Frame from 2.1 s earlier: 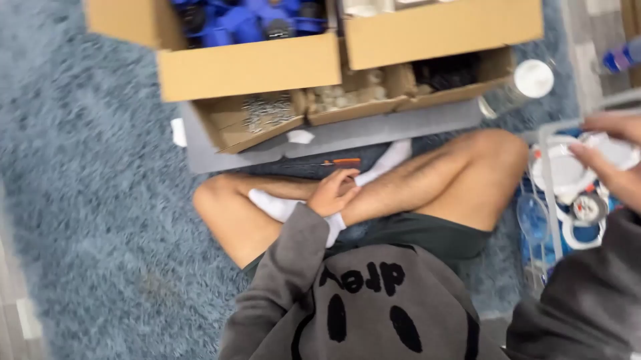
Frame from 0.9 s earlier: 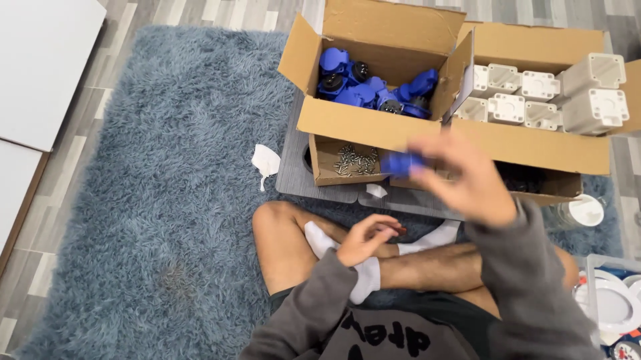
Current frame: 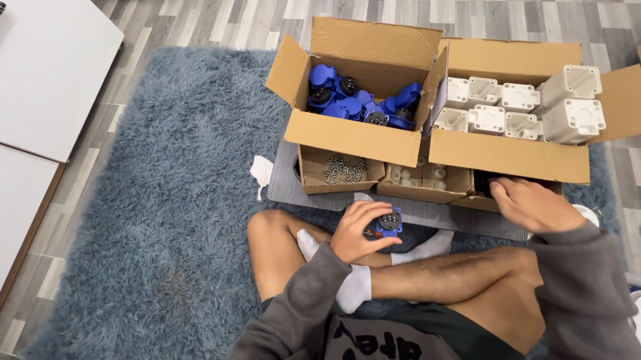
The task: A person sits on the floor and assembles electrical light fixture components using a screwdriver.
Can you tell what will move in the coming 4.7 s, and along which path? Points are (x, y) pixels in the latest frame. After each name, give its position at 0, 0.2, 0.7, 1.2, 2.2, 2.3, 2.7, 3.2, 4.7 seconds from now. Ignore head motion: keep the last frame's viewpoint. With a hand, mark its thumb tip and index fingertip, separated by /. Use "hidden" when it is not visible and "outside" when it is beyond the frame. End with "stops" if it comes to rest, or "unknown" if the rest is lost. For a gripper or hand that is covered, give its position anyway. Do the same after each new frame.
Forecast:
blue socket with flip lid: (390, 222) (393, 219) (391, 219) (392, 216) (398, 204) (398, 204) (398, 208) (398, 212) (398, 214)
black rubber gasket: hidden hidden hidden (503, 186) (404, 218) (403, 215) (399, 215) stops
left hand: (398, 244)/(390, 211) (400, 240)/(395, 208) (399, 240)/(394, 207) (399, 237)/(393, 206) (394, 219)/(394, 212) (391, 218)/(395, 214) (387, 212)/(392, 210) (384, 215)/(391, 213) (394, 230)/(384, 219)
right hand: (499, 190)/(501, 198) (487, 188)/(484, 197) (492, 179)/(494, 180) (511, 190)/(503, 176) (415, 222)/(415, 217) (410, 221)/(414, 213) (409, 218)/(410, 216) (409, 217)/(409, 214) (409, 223)/(405, 223)

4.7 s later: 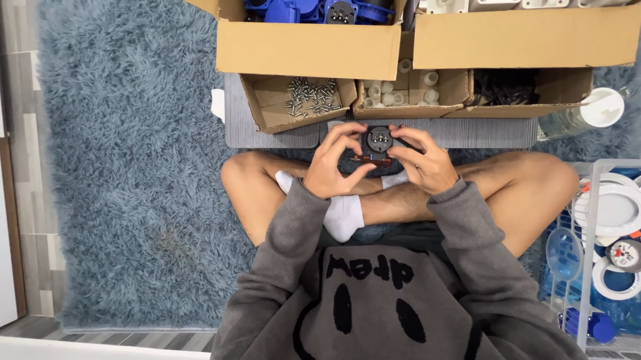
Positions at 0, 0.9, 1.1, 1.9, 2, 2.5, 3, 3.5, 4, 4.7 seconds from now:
blue socket with flip lid: (378, 142) (379, 145) (378, 147) (359, 177) (356, 172) (358, 172) (364, 207) (374, 206) (386, 199) (354, 225)
black rubber gasket: (378, 145) (379, 147) (378, 148) (361, 176) (359, 171) (362, 170) (373, 204) hidden hidden hidden
white plastic housing: outside outside outside outside outside outside (404, 178) (402, 176) (409, 183) (354, 200)
left hand: (374, 163)/(361, 153) (381, 164)/(353, 148) (381, 166)/(353, 149) (359, 197)/(346, 162) (357, 189)/(343, 157) (357, 192)/(351, 159) (366, 223)/(362, 187) (371, 219)/(377, 186) (387, 233)/(393, 190) (360, 236)/(347, 187)
right hand: (393, 148)/(388, 149) (396, 152)/(388, 154) (395, 155)/(390, 155) outside outside outside (414, 190)/(408, 152) (405, 189)/(400, 153) (412, 186)/(400, 154) (398, 175)/(392, 150)

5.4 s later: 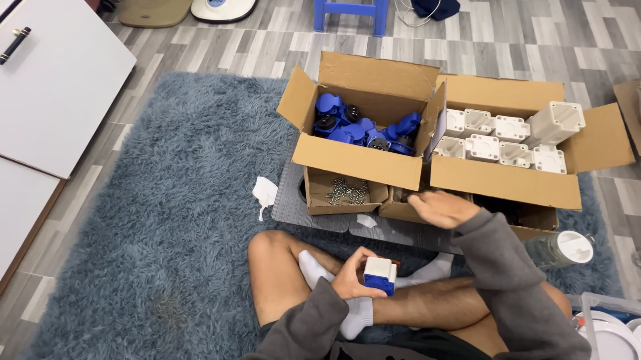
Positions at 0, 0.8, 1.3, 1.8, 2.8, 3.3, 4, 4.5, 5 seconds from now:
blue socket with flip lid: (379, 284) (377, 279) (371, 275) (369, 270) (379, 275) (393, 283) (388, 283) (384, 277) (376, 269)
white plastic housing: (380, 269) (379, 264) (375, 263) (376, 260) (381, 262) (390, 266) (387, 266) (384, 264) (376, 256)
small white cable gland: hidden hidden (432, 212) (403, 264) (401, 273) (404, 273) (401, 271) (399, 270) (393, 264)
left hand: (382, 298)/(375, 263) (381, 293)/(374, 259) (375, 285)/(372, 254) (370, 271)/(372, 251) (384, 280)/(379, 253) (401, 292)/(387, 254) (395, 293)/(385, 256) (388, 281)/(384, 257) (381, 272)/(371, 245)
right hand: (415, 200)/(425, 216) (401, 193)/(426, 216) (431, 220)/(430, 204) (402, 274)/(406, 258) (403, 281)/(401, 270) (404, 273)/(397, 269) (403, 281)/(399, 271) (401, 275)/(396, 274) (400, 260)/(390, 262)

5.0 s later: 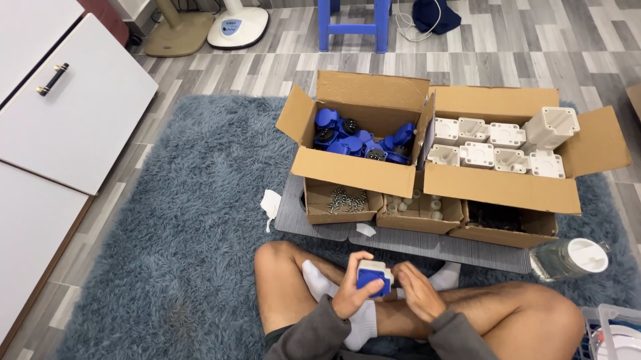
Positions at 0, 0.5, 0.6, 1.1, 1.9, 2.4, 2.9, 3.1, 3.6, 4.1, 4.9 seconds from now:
blue socket with flip lid: (373, 282) (386, 260) (390, 254) (400, 248) (392, 242) (398, 241) stops
white plastic housing: (375, 269) (382, 262) (386, 257) (394, 251) (389, 248) (395, 245) stops
orange-handled screwdriver: hidden hidden hidden (354, 258) (417, 288) (461, 265) (388, 203) (383, 200) (411, 212) (453, 246) (458, 257)
small metal screw: hidden hidden hidden hidden hidden hidden hidden hidden (355, 196) (356, 231) (354, 238)
left hand: (379, 285)/(370, 257) (397, 283)/(379, 242) (398, 272)/(382, 240) (410, 270)/(390, 234) (401, 264)/(381, 228) (366, 276)/(363, 269) (364, 271)/(362, 267) (365, 272)/(363, 268) (362, 271)/(361, 264) (348, 239)/(338, 213) (356, 244)/(357, 235)
right hand: (402, 273)/(392, 276) (379, 280)/(382, 263) (381, 281)/(383, 265) (386, 278)/(388, 268) (432, 300)/(428, 287) (514, 283)/(531, 268) (412, 214)/(421, 205) (404, 211)/(412, 202) (447, 227)/(463, 220) (509, 261)/(528, 252) (512, 272)/(529, 260)

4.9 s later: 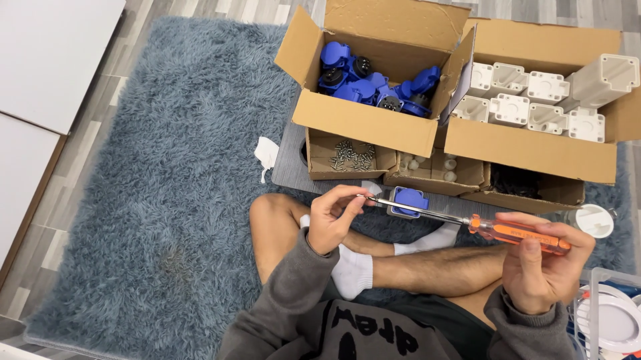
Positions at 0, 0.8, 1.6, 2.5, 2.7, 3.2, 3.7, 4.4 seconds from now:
orange-handled screwdriver: (476, 224) (467, 226) (525, 180) (465, 148) (460, 149) (463, 154) (458, 154) (457, 161)
small metal screw: (362, 196) (360, 196) (433, 192) (430, 176) (425, 182) (422, 187) stops
left hand: (363, 202)/(365, 193) (358, 199)/(361, 191) (412, 211)/(407, 186) stops
right hand: (529, 240)/(551, 230) (511, 245)/(537, 235) (566, 176)/(630, 143) (478, 160)/(494, 99) (462, 158)/(484, 102) (434, 137)/(479, 99) (460, 166)/(464, 114) (478, 170)/(463, 107)

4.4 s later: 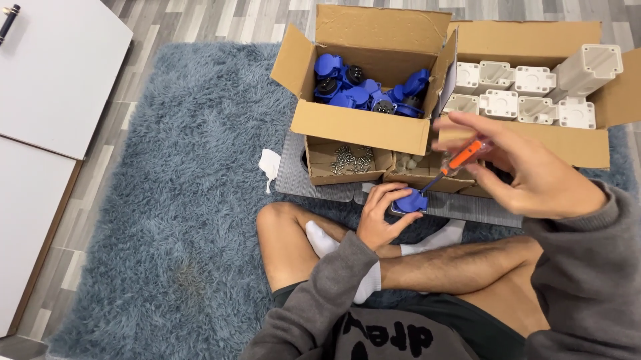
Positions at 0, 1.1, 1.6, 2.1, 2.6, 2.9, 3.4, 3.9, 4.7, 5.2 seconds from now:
right hand: (473, 173)/(450, 114) (466, 177)/(452, 125) (424, 159)/(463, 117) (456, 181)/(452, 127) (424, 162)/(454, 115) (477, 180)/(460, 120) (432, 154)/(465, 125) (464, 182)/(452, 129) (457, 183)/(445, 131) (443, 176)/(462, 141)

